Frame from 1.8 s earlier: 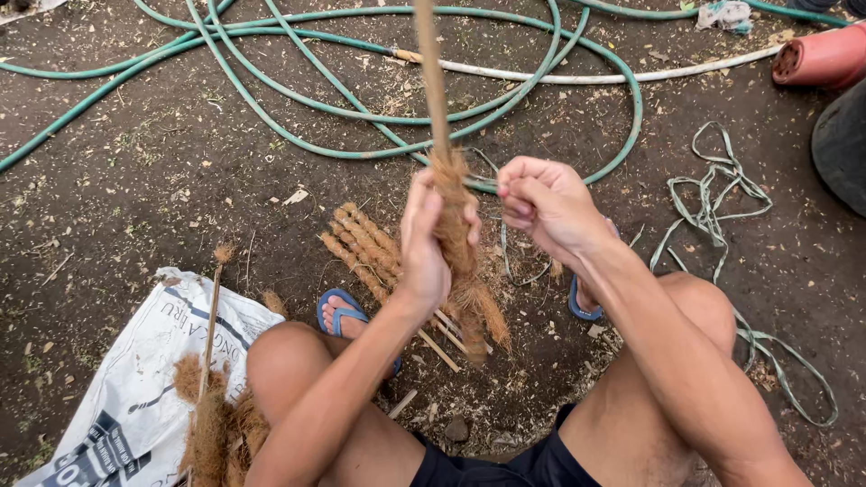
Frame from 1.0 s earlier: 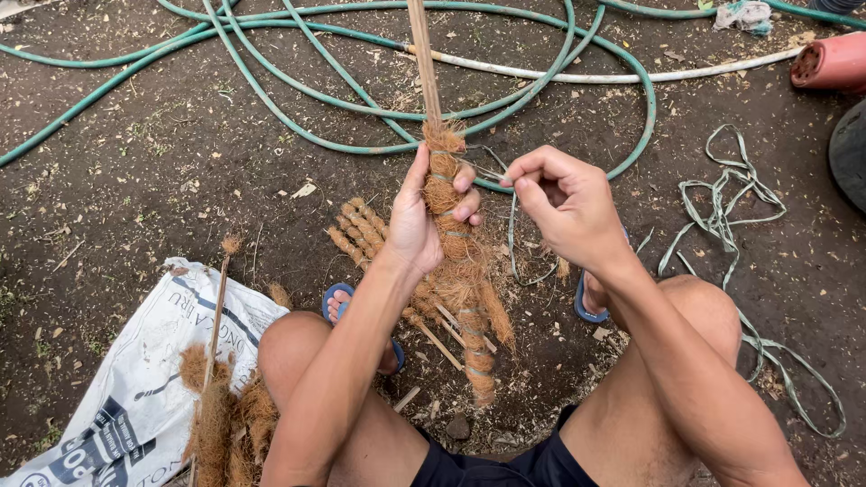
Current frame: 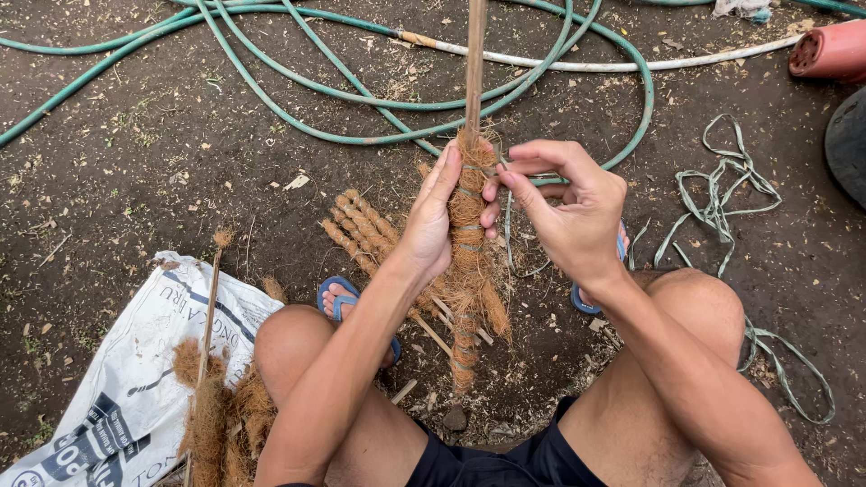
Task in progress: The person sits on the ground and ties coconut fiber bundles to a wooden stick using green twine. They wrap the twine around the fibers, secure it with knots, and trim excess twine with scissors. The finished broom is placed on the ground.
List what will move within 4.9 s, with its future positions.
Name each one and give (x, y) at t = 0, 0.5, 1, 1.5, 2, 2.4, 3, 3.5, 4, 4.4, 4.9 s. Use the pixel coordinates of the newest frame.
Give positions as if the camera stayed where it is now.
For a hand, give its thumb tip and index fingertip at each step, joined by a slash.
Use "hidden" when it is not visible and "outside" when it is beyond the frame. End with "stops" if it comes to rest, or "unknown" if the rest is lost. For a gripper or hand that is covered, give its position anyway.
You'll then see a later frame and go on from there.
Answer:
wooden stick wrapped in coconut fiber: (468, 207) (480, 210) (483, 212) (486, 219) (486, 217) (480, 219) (478, 217) (478, 217) (483, 216) stops
short piece of green twine: (501, 164) (493, 168) (493, 168) (497, 176) (500, 185) (508, 170) (494, 177) (490, 173) (495, 183) (500, 187) (504, 193)
left hand: (452, 149)/(486, 149) (468, 156)/(493, 153) (470, 162)/(493, 155) (475, 168)/(503, 172) (479, 165)/(502, 172) (468, 158)/(506, 165) (459, 157)/(497, 166) (461, 158)/(496, 168) (472, 167)/(497, 166) (480, 171)/(504, 174) (486, 171)/(503, 184)
right hand: (511, 175)/(517, 149) (502, 178)/(504, 163) (498, 182)/(500, 167) (503, 184)/(509, 175) (505, 183)/(507, 184) (515, 173)/(516, 169) (504, 182)/(505, 171) (500, 183)/(500, 170) (502, 188)/(505, 179) (510, 186)/(514, 178) (508, 195)/(507, 193)

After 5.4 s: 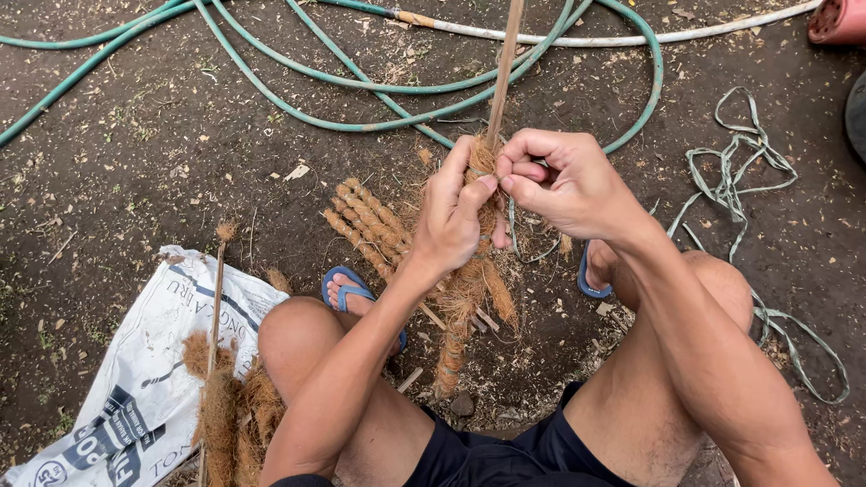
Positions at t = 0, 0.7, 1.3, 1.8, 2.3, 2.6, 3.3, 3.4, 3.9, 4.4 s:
short piece of green twine: (499, 183) (490, 172) (483, 170) (480, 167) (479, 167) (478, 168) (503, 169) (504, 169) (491, 173) (476, 170)
left hand: (484, 171)/(500, 158) (467, 155)/(505, 154) (455, 154)/(497, 155) (460, 153)/(495, 153) (461, 154)/(490, 157) (459, 154)/(486, 164) (482, 155)/(494, 161) (480, 155)/(493, 149) (480, 157)/(497, 156) (463, 152)/(480, 145)
right hand: (505, 185)/(504, 183) (503, 175)/(501, 161) (495, 171)/(499, 155) (493, 167)/(496, 156) (493, 168)/(493, 157) (489, 174)/(490, 159) (499, 179)/(502, 176) (499, 180)/(501, 177) (497, 172)/(490, 177) (482, 174)/(484, 177)

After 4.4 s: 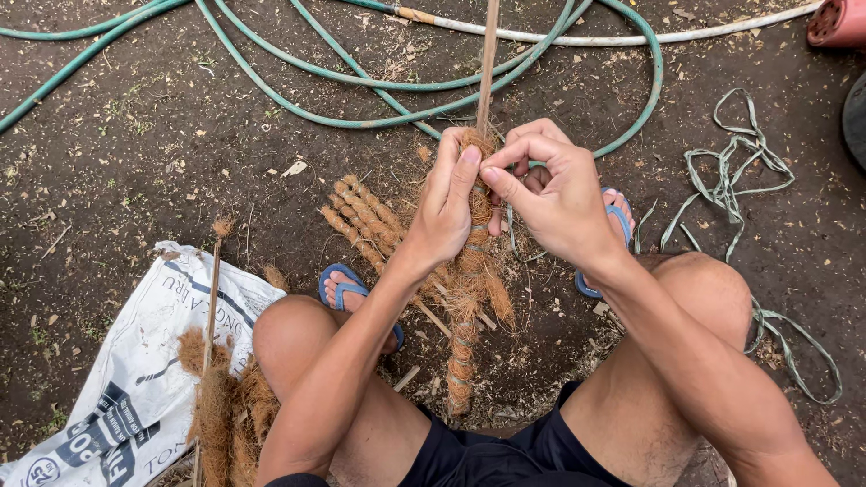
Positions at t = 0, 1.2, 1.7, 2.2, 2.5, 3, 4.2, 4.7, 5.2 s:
wooden stick wrapped in coconut fiber: (478, 206) (478, 202) (490, 217) (492, 210) (490, 208) (489, 212) (486, 207) (474, 198) (463, 190)
short piece of green twine: (482, 168) (510, 167) (513, 168) (507, 150) (495, 151) (491, 150) (498, 148) (508, 151) (498, 131)
left hand: (469, 150)/(485, 143) (498, 172)/(498, 153) (502, 172)/(502, 150) (487, 154)/(485, 144) (482, 150)/(482, 143) (481, 151)/(481, 142) (483, 143)/(480, 139) (485, 138)/(488, 114) (459, 130)/(471, 109)
right hand: (488, 172)/(489, 175) (523, 167)/(512, 167) (515, 169)/(509, 172) (523, 148)/(517, 136) (505, 158)/(515, 148) (504, 156)/(504, 146) (511, 149)/(514, 139) (525, 148)/(525, 143) (509, 148)/(503, 123)

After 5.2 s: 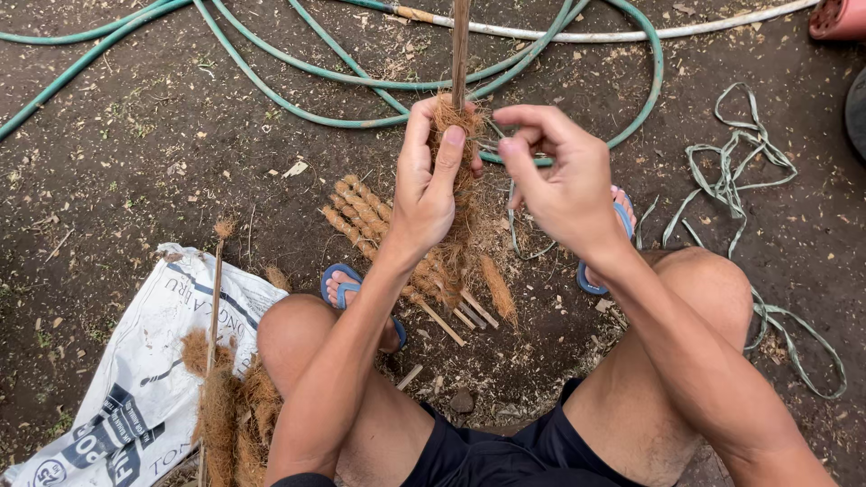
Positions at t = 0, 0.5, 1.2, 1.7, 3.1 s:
wooden stick wrapped in coconut fiber: (461, 189) (458, 197) (442, 194) (454, 179) (472, 168)
short piece of green twine: (495, 130) (489, 145) (470, 148) (480, 164) (510, 131)
left hand: (456, 130)/(468, 109) (443, 131)/(467, 123) (417, 110)/(441, 120) (464, 128)/(460, 140) (491, 134)/(481, 97)
right hand: (506, 147)/(500, 122) (506, 145)/(500, 156) (494, 154)/(489, 165) (487, 173)/(484, 181) (530, 139)/(523, 146)

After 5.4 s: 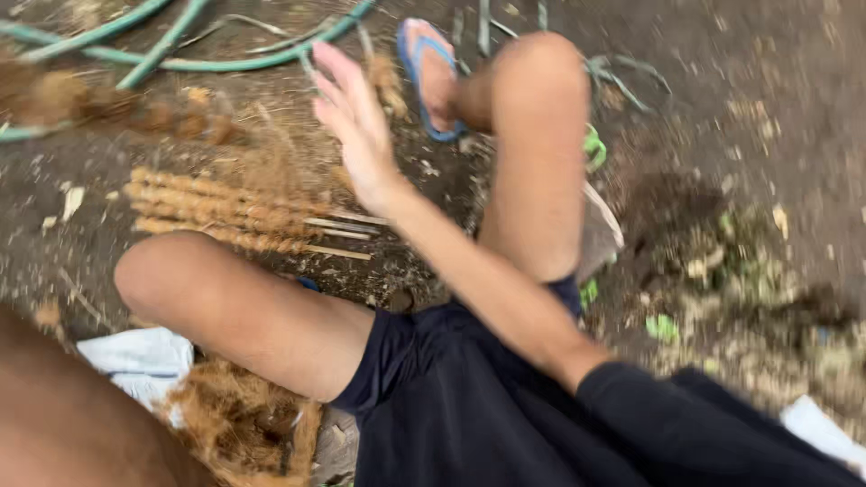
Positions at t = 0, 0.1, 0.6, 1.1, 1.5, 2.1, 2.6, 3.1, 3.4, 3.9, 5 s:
wooden stick wrapped in coconut fiber: (47, 92) (33, 152) (107, 182) (121, 199) (124, 197) (84, 226) (114, 226) (144, 222) (118, 217) (80, 240) (93, 232)
short piece of green twine: hidden hidden hidden hidden hidden (7, 259) (42, 258) (78, 254) hidden hidden hidden
green-handled scissors: (593, 149) (593, 149) (593, 149) (539, 187) (547, 145) hidden hidden hidden hidden hidden hidden
left hand: outside/(9, 26) outside/(14, 18) (10, 132)/(50, 119) outside/(39, 94) outside/(20, 99) outside outside/(23, 149) outside/(63, 140) outside/(42, 148) outside (13, 220)/outside
right hand: (298, 131)/(296, 60) (378, 107)/(363, 67) (547, 138)/(521, 114) (561, 168)/(550, 139) (573, 133)/(577, 109) (343, 109)/(364, 203) (304, 171)/(341, 246) (309, 182)/(341, 239) (320, 137)/(330, 207) (316, 186)/(309, 175) (319, 217)/(318, 199)

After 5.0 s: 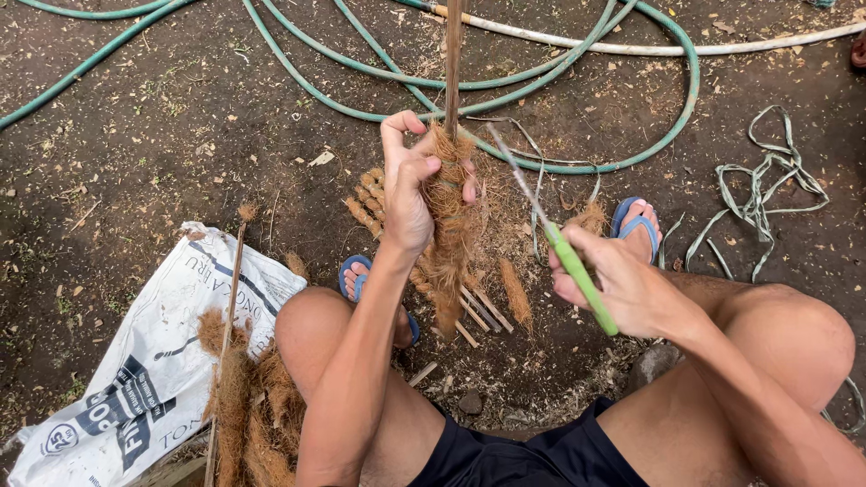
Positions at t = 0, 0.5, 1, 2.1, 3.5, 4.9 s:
wooden stick wrapped in coconut fiber: (449, 189) (460, 188) (457, 189) (468, 187) (477, 178) (481, 209)
green-handled scissors: (552, 233) (546, 228) (553, 240) (569, 226) (576, 183) (589, 184)
left hand: (433, 159)/(416, 130) (454, 153)/(432, 131) (445, 141)/(437, 137) (454, 144)/(465, 114) (500, 164)/(479, 138) (483, 159)/(510, 141)
right hand: (551, 282)/(557, 271) (546, 271)/(556, 275) (566, 277)/(554, 280) (560, 275)/(580, 243) (588, 225)/(627, 182) (604, 229)/(639, 185)

